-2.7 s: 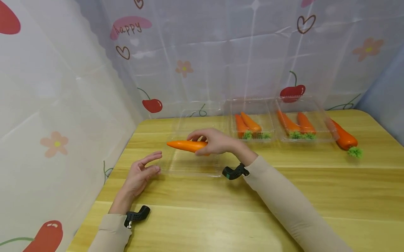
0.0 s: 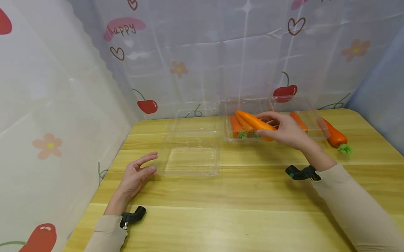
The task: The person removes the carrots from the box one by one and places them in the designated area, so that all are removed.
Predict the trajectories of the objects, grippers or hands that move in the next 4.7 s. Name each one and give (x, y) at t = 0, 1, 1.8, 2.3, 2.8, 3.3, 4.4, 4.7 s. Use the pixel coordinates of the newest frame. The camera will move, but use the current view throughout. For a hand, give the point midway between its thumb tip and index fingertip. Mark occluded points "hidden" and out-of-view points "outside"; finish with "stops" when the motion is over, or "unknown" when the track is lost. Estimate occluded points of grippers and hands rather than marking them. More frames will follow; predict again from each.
light orange toy carrot: (257, 124) (291, 119) (323, 113) (343, 111) (353, 118) (348, 126) (345, 133) (349, 133)
right hand: (258, 125) (291, 118) (324, 114) (346, 110) (358, 117) (356, 127) (357, 124) (351, 116)

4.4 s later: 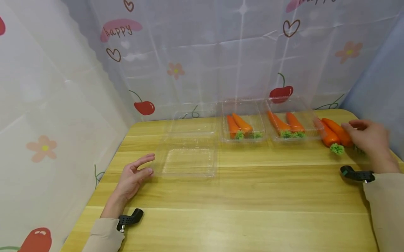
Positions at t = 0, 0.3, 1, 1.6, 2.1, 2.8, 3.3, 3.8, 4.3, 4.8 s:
empty clear plastic clamshell box: (190, 151) (190, 151) (190, 151) (190, 151) (190, 151) (190, 151) (190, 150) (183, 151) (170, 152) (160, 152)
right hand: (351, 124) (346, 116) (307, 112) (274, 125) (251, 141) (227, 152) (216, 156) (209, 156) (195, 157) (184, 157)

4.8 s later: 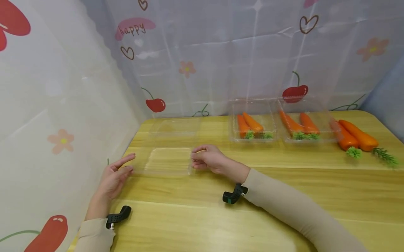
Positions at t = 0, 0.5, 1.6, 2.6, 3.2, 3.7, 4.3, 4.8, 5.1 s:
empty clear plastic clamshell box: (170, 149) (159, 149) (148, 150) stops
left hand: (135, 162) (124, 162) (109, 160) (125, 151) (158, 148) (194, 153) (190, 149) (210, 147) (222, 142)
right hand: (193, 155) (181, 153) (168, 154) (193, 159) (212, 160) (231, 158) (244, 154) (253, 147) (255, 143)

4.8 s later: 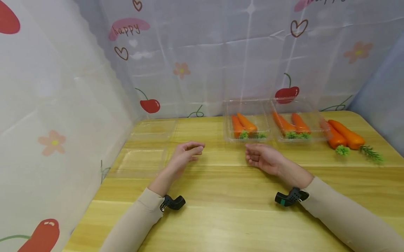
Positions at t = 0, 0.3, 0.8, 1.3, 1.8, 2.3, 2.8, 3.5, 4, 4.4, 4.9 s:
clear plastic clamshell carrot box: (247, 123) (247, 123) (247, 123) (247, 124) (242, 128) (238, 132) (235, 136) (235, 141) stops
light orange toy carrot: (247, 123) (247, 123) (247, 123) (247, 124) (240, 127) (236, 131) (233, 135) (234, 140) (233, 142) stops
dark orange toy carrot: (237, 127) (237, 127) (237, 127) (237, 128) (232, 132) (230, 137) (228, 142) (230, 148) stops
left hand: (205, 147) (217, 142) (225, 137) (229, 140) (224, 141) (217, 138) (212, 138) (203, 143) (203, 150) (204, 154) (203, 155)
right hand: (248, 147) (249, 143) (246, 141) (241, 142) (241, 147) (243, 153) (249, 156) (263, 157) (270, 154) (271, 153) (265, 149)

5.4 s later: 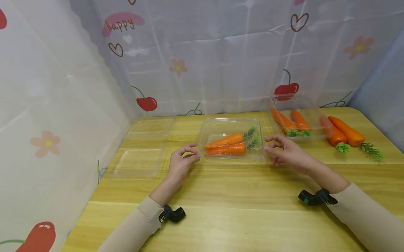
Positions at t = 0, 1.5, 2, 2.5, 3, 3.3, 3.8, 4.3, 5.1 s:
right hand: (266, 144) (265, 159) (265, 155) (266, 152) (268, 146) (269, 134) (268, 112) (268, 98) (261, 100)

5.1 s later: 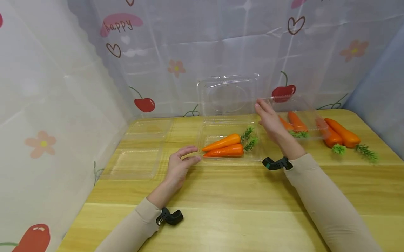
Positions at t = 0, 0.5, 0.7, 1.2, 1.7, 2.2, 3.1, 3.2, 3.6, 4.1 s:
right hand: (259, 102) (253, 109) (253, 111) (254, 116) (252, 112) (239, 119) (227, 140) (228, 141) (228, 144) (229, 146)

